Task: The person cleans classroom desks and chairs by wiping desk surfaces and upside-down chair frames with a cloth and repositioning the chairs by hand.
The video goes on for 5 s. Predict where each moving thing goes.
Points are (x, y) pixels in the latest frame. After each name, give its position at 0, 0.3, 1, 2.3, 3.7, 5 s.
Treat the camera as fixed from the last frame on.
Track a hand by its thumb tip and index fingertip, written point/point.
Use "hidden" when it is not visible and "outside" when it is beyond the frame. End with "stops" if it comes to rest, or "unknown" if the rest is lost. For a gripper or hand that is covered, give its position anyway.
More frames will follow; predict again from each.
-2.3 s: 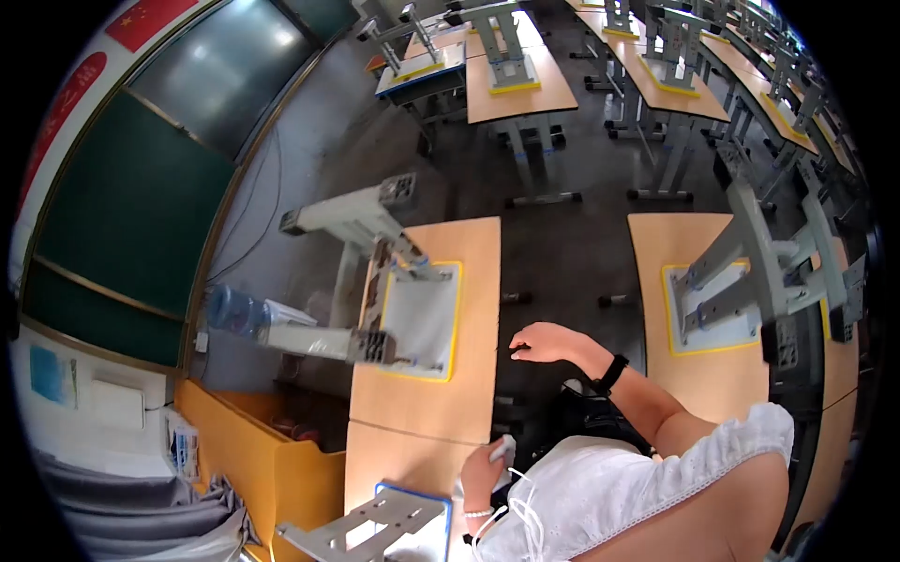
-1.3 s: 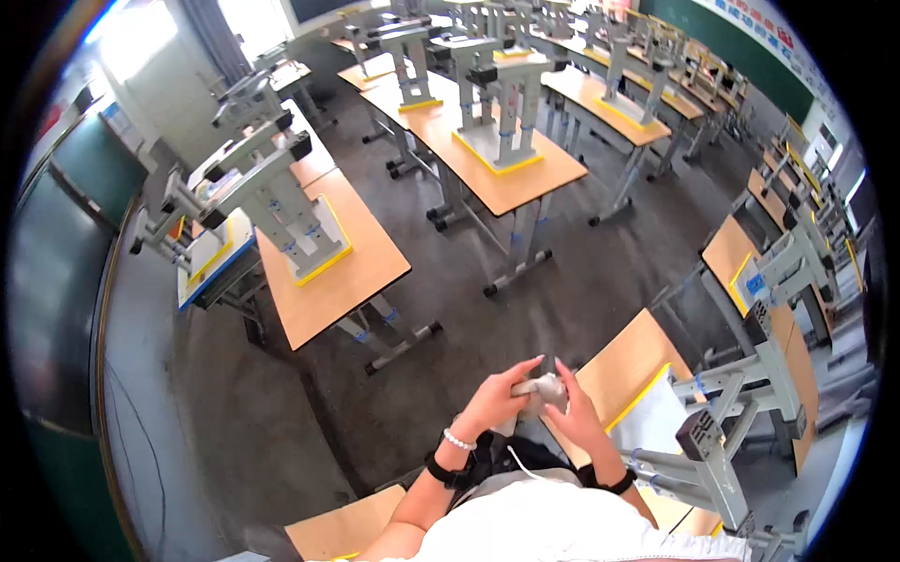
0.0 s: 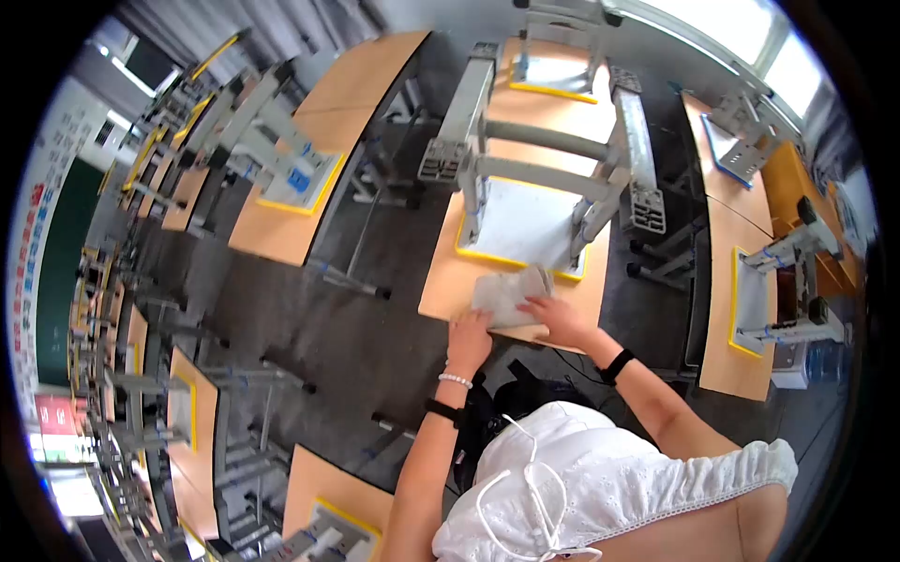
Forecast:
white-grey cleaning cloth: (509, 296) (515, 297) (553, 302) (566, 157) hidden (467, 148)
grey stool with yellow-edged seat: (532, 190) (532, 190) (542, 190) (558, 185) (569, 192) (570, 245)
left hand: (483, 337)/(486, 315) (476, 317)/(477, 294) (456, 214)/(455, 202) (526, 252)/(521, 240) (468, 244)/(466, 225) (420, 95)/(426, 97)
right hand: (536, 338)/(521, 310) (519, 340)/(518, 305) (549, 322)/(555, 312) (588, 161)/(584, 151) (610, 245)/(612, 243) (481, 150)/(483, 152)

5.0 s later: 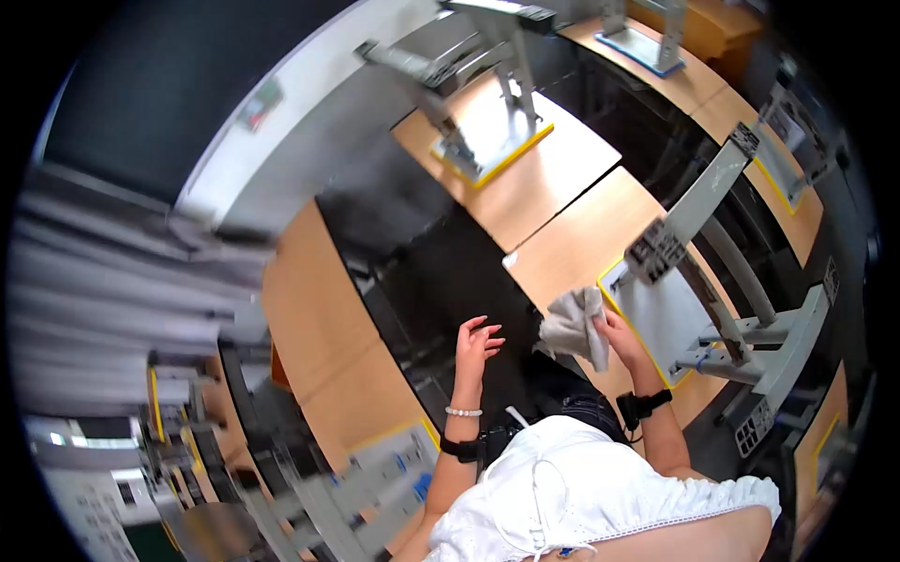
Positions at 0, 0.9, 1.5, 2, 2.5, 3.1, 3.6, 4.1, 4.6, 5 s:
white-grey cleaning cloth: (574, 326) (491, 196) (473, 175) (471, 165) hidden hidden (502, 114) (495, 147) (580, 280) (577, 366)
grey stool with yellow-edged seat: (475, 105) (475, 105) (496, 121) (512, 132) (516, 129) (490, 104) (495, 103) (493, 116) stops
left hand: (483, 328)/(482, 319) (402, 104)/(403, 101) (436, 135)/(451, 138) (466, 76)/(488, 94) (473, 66)/(473, 75) (436, 60)/(443, 67) (439, 59)/(454, 70) (420, 81)/(440, 89) (485, 208)/(486, 213) (553, 309)/(574, 304)
right hand: (596, 319)/(587, 313) (495, 205)/(503, 204) (479, 185)/(487, 181) (464, 184)/(474, 175) (453, 158)/(455, 164) (467, 130)/(470, 132) (476, 125)/(484, 131) (488, 161)/(495, 157) (565, 287)/(575, 286) (569, 383)/(574, 385)

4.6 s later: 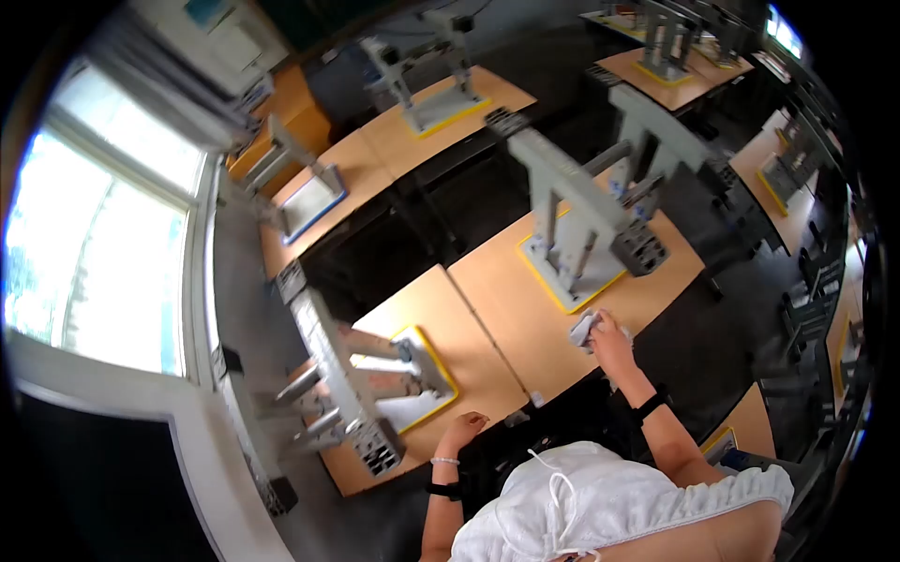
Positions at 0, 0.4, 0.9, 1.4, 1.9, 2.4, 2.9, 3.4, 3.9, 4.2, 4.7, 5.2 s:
white-grey cleaning cloth: (586, 330) (643, 337) (699, 313) (726, 298) (784, 255) (788, 235) (793, 233) (804, 216) (806, 202) (808, 193) (805, 188) (814, 189)
left hand: (483, 419)/(485, 419) (593, 361)/(587, 340) (615, 361)/(620, 320) (607, 356)/(604, 318) (633, 318)/(608, 300) (753, 242)/(749, 224) (796, 254)/(794, 235) (808, 238)/(806, 219) (810, 222)/(809, 205) (810, 206)/(808, 196) (809, 187)/(804, 188) (816, 192)/(813, 190)
right hand: (591, 346)/(591, 335) (657, 344)/(658, 339) (702, 323)/(703, 320) (729, 306)/(729, 306) (789, 259)/(790, 262) (787, 249)/(789, 238) (799, 251)/(797, 238) (810, 231)/(807, 224) (812, 215)/(810, 213) (814, 205)/(812, 203) (825, 213)/(823, 215) (835, 229)/(834, 232)

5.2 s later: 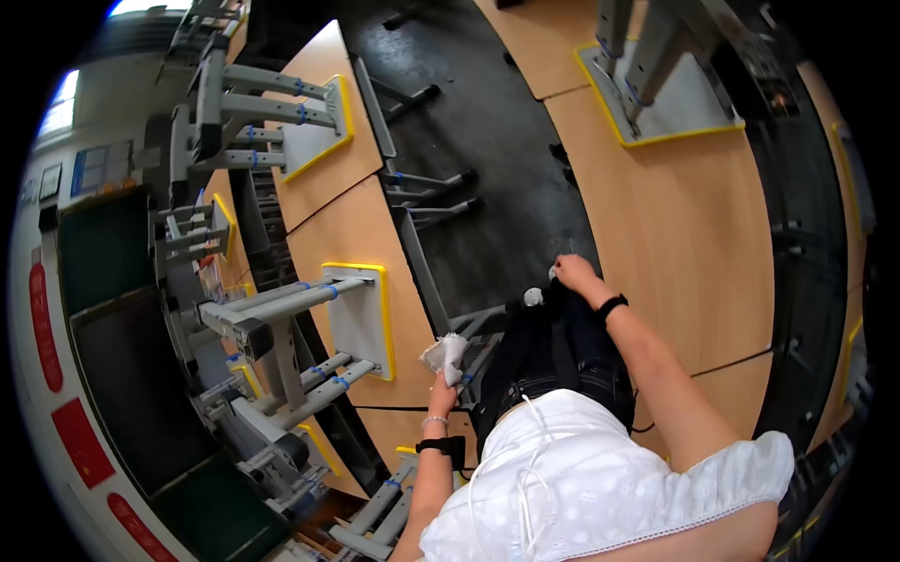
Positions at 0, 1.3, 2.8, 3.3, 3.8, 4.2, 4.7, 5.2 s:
white-grey cleaning cloth: (446, 357) (375, 377) (392, 315) (366, 257) (348, 212) (299, 248) (324, 230) (387, 262)
left hand: (452, 383)/(448, 366) (368, 402)/(362, 397) (383, 339)/(378, 337) (342, 272)/(332, 261) (378, 221)/(360, 220) (328, 242)/(307, 245) (360, 247)/(332, 249) (399, 242)/(382, 240)
right hand: (554, 269)/(559, 268) (306, 304)/(293, 287) (340, 277)/(341, 269) (335, 242)/(328, 247) (367, 207)/(347, 211) (312, 242)/(297, 247) (335, 220)/(324, 237) (407, 238)/(391, 247)

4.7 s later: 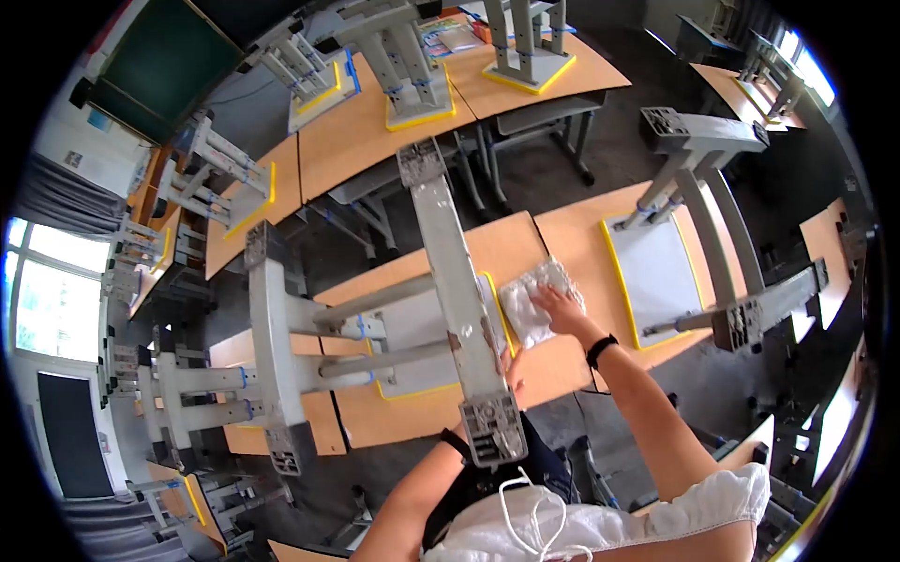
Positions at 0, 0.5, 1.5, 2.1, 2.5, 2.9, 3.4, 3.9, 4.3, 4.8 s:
white-grey cleaning cloth: (540, 299) (499, 393) (353, 421) (351, 408) (345, 408) (344, 386) (338, 300) (346, 408) (360, 427) (393, 431)
grey stool with yellow-edged seat and red markings: (394, 330) (394, 330) (394, 330) (422, 329) (411, 339) stops
left hand: (521, 382)/(522, 350) (521, 420)/(524, 398) (363, 452)/(342, 423) (360, 438)/(339, 410) (367, 445)/(352, 415) (359, 415)/(350, 391) (353, 323)/(350, 302) (355, 434)/(355, 420) (293, 458)/(309, 456) (315, 440)/(328, 433)
right hand: (551, 319)/(531, 297) (523, 418)/(515, 395) (351, 392)/(347, 378) (372, 370)/(378, 364) (359, 404)/(358, 392) (358, 448)/(353, 433) (385, 445)/(389, 436) (362, 435)/(346, 411) (378, 447)/(361, 423) (414, 448)/(400, 428)

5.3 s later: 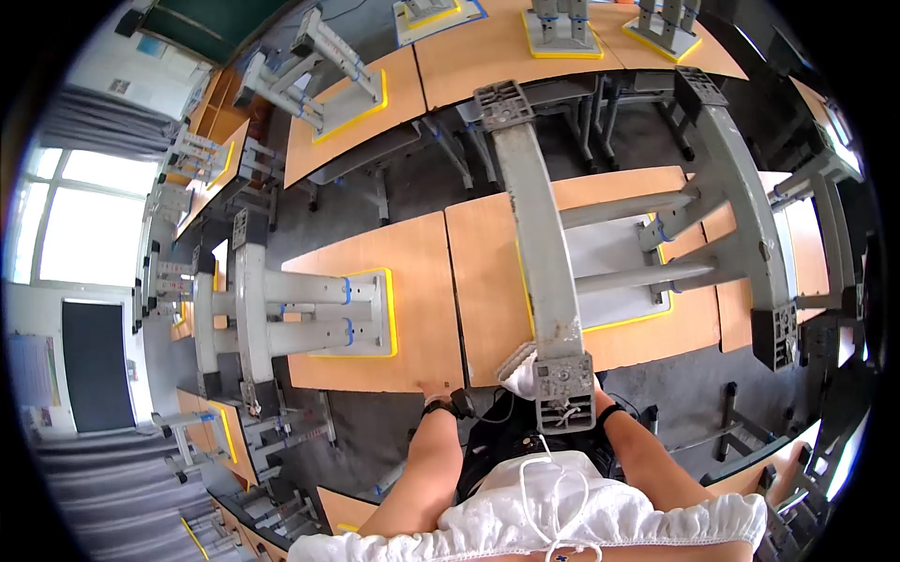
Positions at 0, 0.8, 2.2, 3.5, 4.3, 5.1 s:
white-grey cleaning cloth: (519, 370) (569, 363) (742, 352) (807, 285) (811, 288) (819, 289)
left hand: (421, 368)/(433, 364) (433, 381)/(442, 396) (707, 359)/(718, 335) (714, 352)/(710, 355) (706, 366)/(702, 364) (705, 356)/(698, 355)
right hand: (557, 387)/(552, 370) (580, 382)/(571, 365) (752, 373)/(754, 363) (810, 324)/(807, 327) (817, 323)/(815, 326) (822, 320)/(820, 322)

